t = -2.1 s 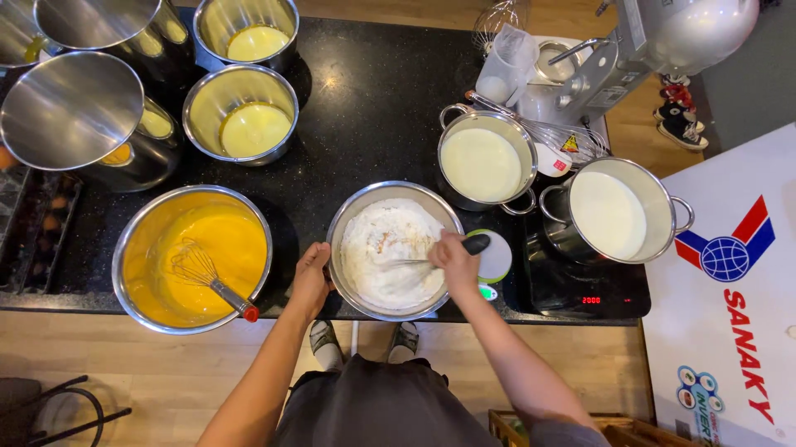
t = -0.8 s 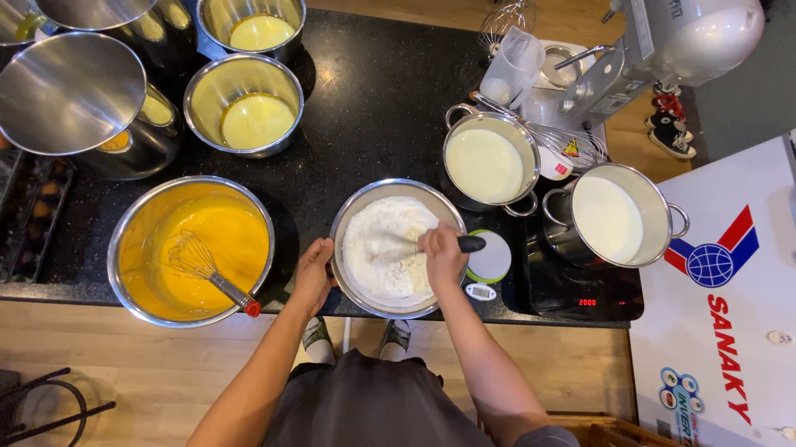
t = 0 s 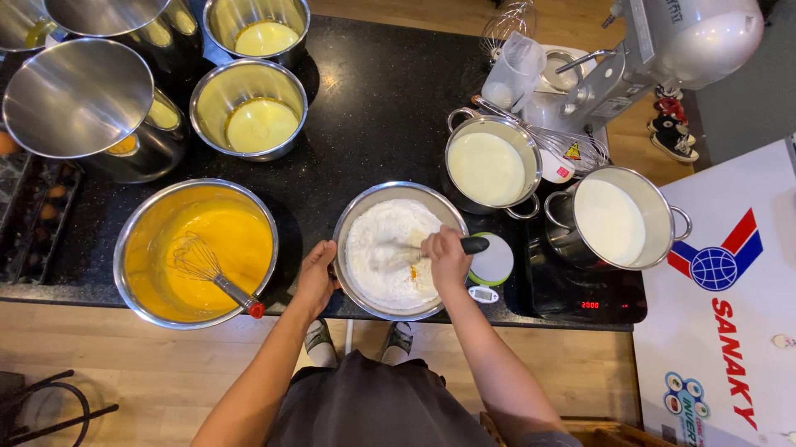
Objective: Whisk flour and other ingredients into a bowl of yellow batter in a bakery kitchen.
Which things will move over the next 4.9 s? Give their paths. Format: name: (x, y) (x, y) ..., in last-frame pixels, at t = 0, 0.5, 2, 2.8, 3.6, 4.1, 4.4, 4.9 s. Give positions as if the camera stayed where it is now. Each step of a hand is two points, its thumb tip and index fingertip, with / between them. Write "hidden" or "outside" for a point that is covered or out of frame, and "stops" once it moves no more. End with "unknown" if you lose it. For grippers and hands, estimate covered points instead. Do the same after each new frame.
wire whisk with black handle: (428, 251) (438, 223) (418, 251) (436, 218) (461, 226) (385, 229) (390, 293) (445, 226)
right hand: (444, 227)/(450, 249) (457, 197)/(455, 223) (422, 228)/(429, 258) (451, 190)/(449, 222) (465, 195)/(470, 224) (368, 206)/(381, 230) (373, 311)/(406, 321) (466, 203)/(458, 231)

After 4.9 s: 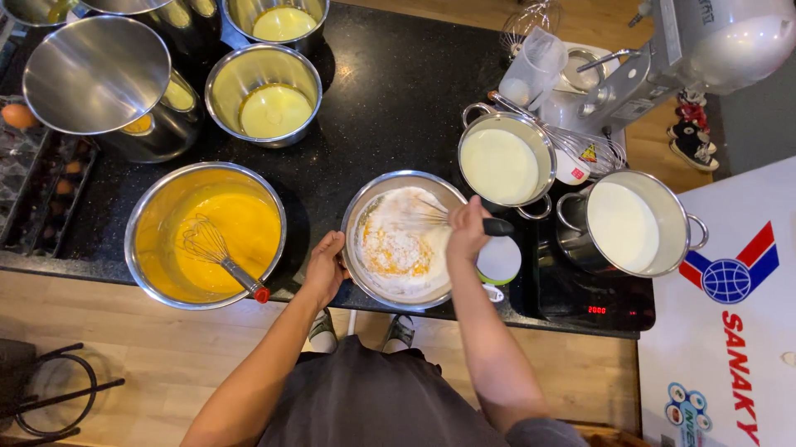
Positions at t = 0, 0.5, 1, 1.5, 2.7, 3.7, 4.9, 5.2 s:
wire whisk with black handle: (455, 220) (470, 257) (445, 192) (386, 244) (463, 264) (472, 252) (435, 203) (397, 252)
right hand: (478, 198)/(469, 226) (476, 231)/(487, 257) (448, 157)/(454, 186) (362, 232)/(378, 254) (473, 231)/(478, 253) (482, 215)/(487, 248) (437, 171)/(441, 197) (386, 240)/(399, 264)

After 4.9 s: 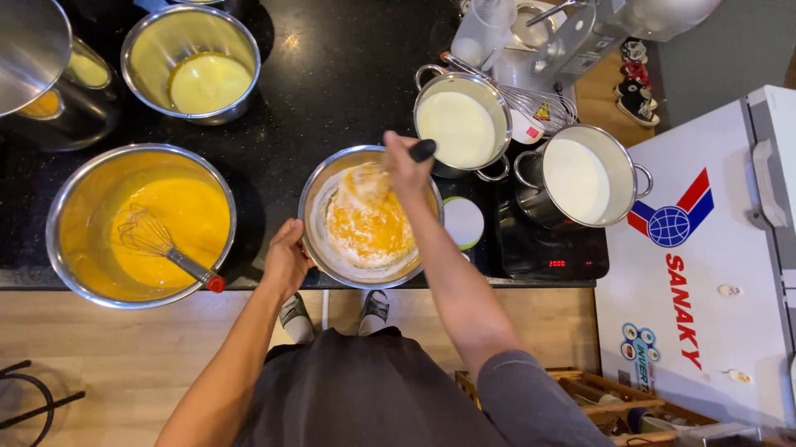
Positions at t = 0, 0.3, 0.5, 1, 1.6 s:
wire whisk with black handle: (392, 169) (357, 222) (400, 253) (400, 212) (434, 191)
right hand: (391, 135)/(397, 163) (343, 211)/(360, 234) (393, 256)/(401, 267) (420, 190)/(421, 213) (433, 165)/(439, 193)

